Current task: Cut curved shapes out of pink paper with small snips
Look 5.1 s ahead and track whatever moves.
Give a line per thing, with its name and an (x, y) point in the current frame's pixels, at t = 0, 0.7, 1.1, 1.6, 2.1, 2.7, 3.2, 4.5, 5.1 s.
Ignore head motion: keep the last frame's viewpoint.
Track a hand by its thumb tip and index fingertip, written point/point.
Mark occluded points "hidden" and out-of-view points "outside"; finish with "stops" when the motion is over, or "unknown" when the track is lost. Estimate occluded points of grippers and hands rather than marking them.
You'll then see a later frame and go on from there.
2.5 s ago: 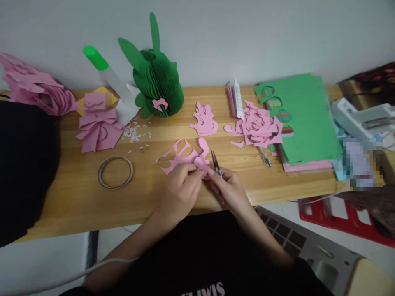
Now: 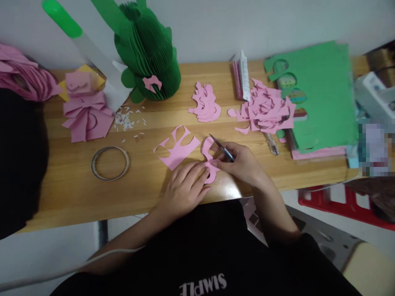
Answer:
small snips with blue handles: (225, 150) (235, 149) (236, 151) (224, 142) (184, 125) (150, 136) (147, 135) (154, 132) (153, 133)
wavy pink paper strip: (209, 161) (209, 161) (209, 161) (206, 169) stops
round pink paper piece: (212, 168) (211, 167) (211, 167) (206, 161) (135, 103) (129, 104) (132, 101) stops
left hand: (208, 185)/(209, 171) (206, 182)/(207, 171) (204, 182)/(208, 171) (199, 160)/(202, 162) (130, 110)/(137, 116) (121, 110)/(128, 117) (122, 110)/(133, 117) (124, 115)/(125, 122) (124, 116)/(127, 122)
right hand: (209, 164)/(213, 152) (225, 156)/(226, 156) (224, 159)/(226, 159) (214, 162)/(213, 152) (183, 101)/(173, 136) (139, 131)/(152, 160) (135, 126)/(152, 160) (145, 126)/(157, 159) (147, 128)/(153, 160)

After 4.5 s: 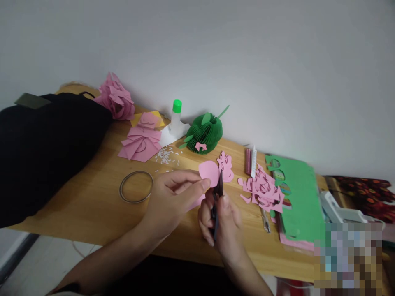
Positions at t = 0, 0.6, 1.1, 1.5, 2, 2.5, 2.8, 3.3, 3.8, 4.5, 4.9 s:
small snips with blue handles: (218, 196) (216, 196) (216, 194) (216, 193) (216, 193) (217, 196) (212, 195) (195, 186) (228, 205) (237, 221) (238, 221)
wavy pink paper strip: (215, 225) (215, 225) (215, 225) (215, 225) (215, 225) (215, 225) (215, 225) (215, 225) (215, 225) (217, 216) (216, 215)
round pink paper piece: (209, 173) (208, 172) (206, 173) (206, 175) (206, 174) (205, 178) (201, 179) (177, 174) (213, 216) (220, 224) (219, 222)
left hand: (209, 182)/(208, 186) (207, 181)/(208, 185) (203, 184)/(202, 185) (205, 183)/(204, 186) (203, 184)/(202, 187) (202, 185)/(199, 190) (199, 185)/(194, 190) (180, 183)/(174, 183) (210, 216)/(205, 223) (209, 236)/(215, 229) (209, 233)/(213, 225)
right hand: (220, 194)/(208, 212) (218, 194)/(206, 211) (219, 193)/(209, 211) (220, 190)/(207, 210) (220, 189)/(208, 210) (222, 194)/(210, 213) (217, 191)/(207, 213) (193, 173)/(189, 193) (216, 211)/(216, 216) (224, 221)/(227, 232) (226, 220)/(230, 235)

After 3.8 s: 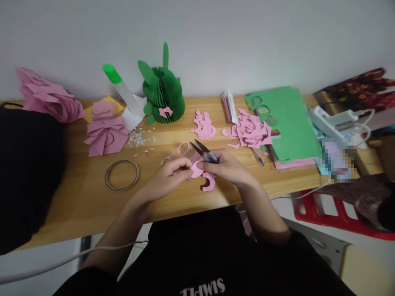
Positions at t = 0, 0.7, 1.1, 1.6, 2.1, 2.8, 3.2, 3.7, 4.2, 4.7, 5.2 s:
small snips with blue handles: (206, 154) (228, 168) (230, 167) (236, 166) (237, 166) (230, 170) (227, 169) (223, 170) (226, 160) (189, 135) (167, 142)
round pink paper piece: (197, 169) (213, 176) (213, 175) (213, 175) (213, 175) (213, 175) (213, 175) (211, 176) (214, 173) (150, 110) (143, 112)
left hand: (194, 171)/(191, 179) (207, 189)/(210, 181) (206, 187)/(207, 179) (202, 187)/(207, 179) (201, 187)/(207, 178) (202, 187)/(208, 178) (199, 183)/(207, 178) (195, 178)/(206, 178) (206, 169)/(208, 172) (151, 116)/(162, 127) (145, 118)/(148, 124)
right hand: (195, 164)/(199, 169) (216, 172)/(222, 179) (218, 171)/(225, 181) (226, 169)/(226, 179) (227, 171)/(231, 182) (219, 174)/(221, 180) (213, 175)/(218, 179) (212, 177)/(218, 179) (212, 175)/(219, 176) (195, 119)/(180, 146) (163, 134)/(166, 163)

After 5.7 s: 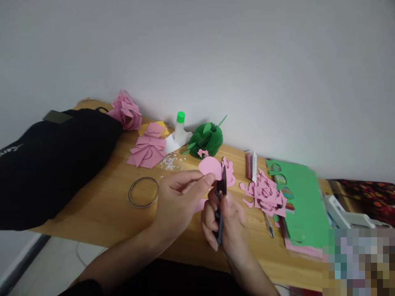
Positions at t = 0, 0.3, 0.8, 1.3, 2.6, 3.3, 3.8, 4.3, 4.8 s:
small snips with blue handles: (222, 199) (222, 198) (218, 193) (215, 190) (208, 187) (253, 224) (242, 257) (232, 241) (226, 238)
round pink paper piece: (210, 169) (209, 168) (206, 167) (202, 167) (193, 197) (233, 218) stops
thin roll of white tape: (144, 192) (144, 192) (144, 192) (144, 192) (144, 192) (177, 225) (216, 272) (212, 261) (208, 270)
left hand: (212, 178)/(214, 182) (211, 176)/(214, 184) (206, 174)/(207, 182) (203, 172)/(203, 179) (176, 194)/(178, 198) (169, 243)/(165, 238) (202, 290)/(200, 288) (202, 279)/(200, 281) (206, 288)/(212, 246)
right hand: (224, 193)/(212, 212) (224, 193)/(215, 213) (220, 188)/(210, 208) (218, 185)/(208, 206) (198, 193)/(200, 198) (250, 227)/(253, 223) (229, 262)/(222, 254) (222, 247)/(217, 243) (216, 245)/(219, 249)

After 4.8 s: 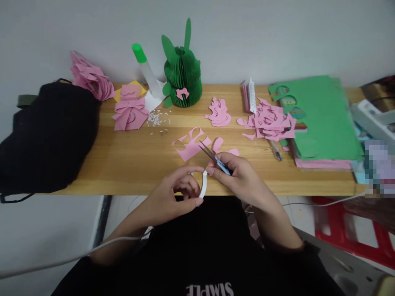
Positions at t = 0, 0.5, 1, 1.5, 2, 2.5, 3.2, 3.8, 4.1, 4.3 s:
small snips with blue handles: (217, 160) (224, 169) (222, 169) (222, 170) (223, 172) (227, 167) (230, 180) (228, 178) stops
thin roll of white tape: (199, 185) (196, 180) (197, 182) (197, 182) (196, 182) (164, 167) (133, 146) stops
small piece of white tape: hidden hidden (206, 160) (208, 162) (210, 163) (211, 158) (219, 171) (217, 170) stops
left hand: (202, 200)/(205, 171) (200, 191)/(201, 165) (201, 193)/(206, 166) (201, 194)/(208, 167) (200, 196)/(209, 167) (165, 174)/(171, 152) (219, 168)/(219, 170) (216, 169)/(214, 172) stops
right hand: (207, 168)/(211, 172) (223, 167)/(229, 184) (220, 170)/(233, 192) (220, 171)/(228, 191) (222, 171)/(240, 191) (225, 171)/(218, 171) (231, 185)/(229, 177) (227, 182)/(227, 174) stops

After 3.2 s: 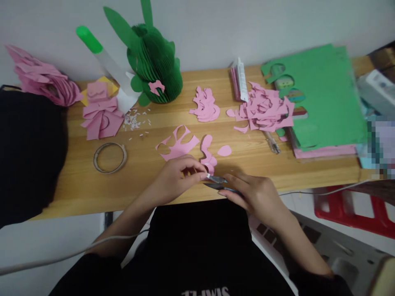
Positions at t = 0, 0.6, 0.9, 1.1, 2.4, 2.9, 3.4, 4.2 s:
small snips with blue handles: (222, 184) (219, 182) (218, 183) (218, 185) (218, 166) (220, 156) (216, 157) (214, 156)
small piece of white tape: (208, 176) (206, 175) (205, 175) (204, 177) (203, 171) (208, 163) stops
left hand: (207, 174)/(208, 176) (205, 175)/(203, 178) (203, 175)/(202, 177) (202, 176)/(202, 180) (201, 174)/(204, 172) (199, 170)/(202, 164) (206, 177)/(207, 171) (206, 176)/(206, 165)
right hand: (221, 192)/(222, 179) (218, 189)/(219, 177) (217, 191)/(218, 177) (216, 192)/(217, 179) (206, 170)/(206, 174) (210, 161)/(216, 169) (209, 160)/(212, 165) (208, 160)/(209, 163)

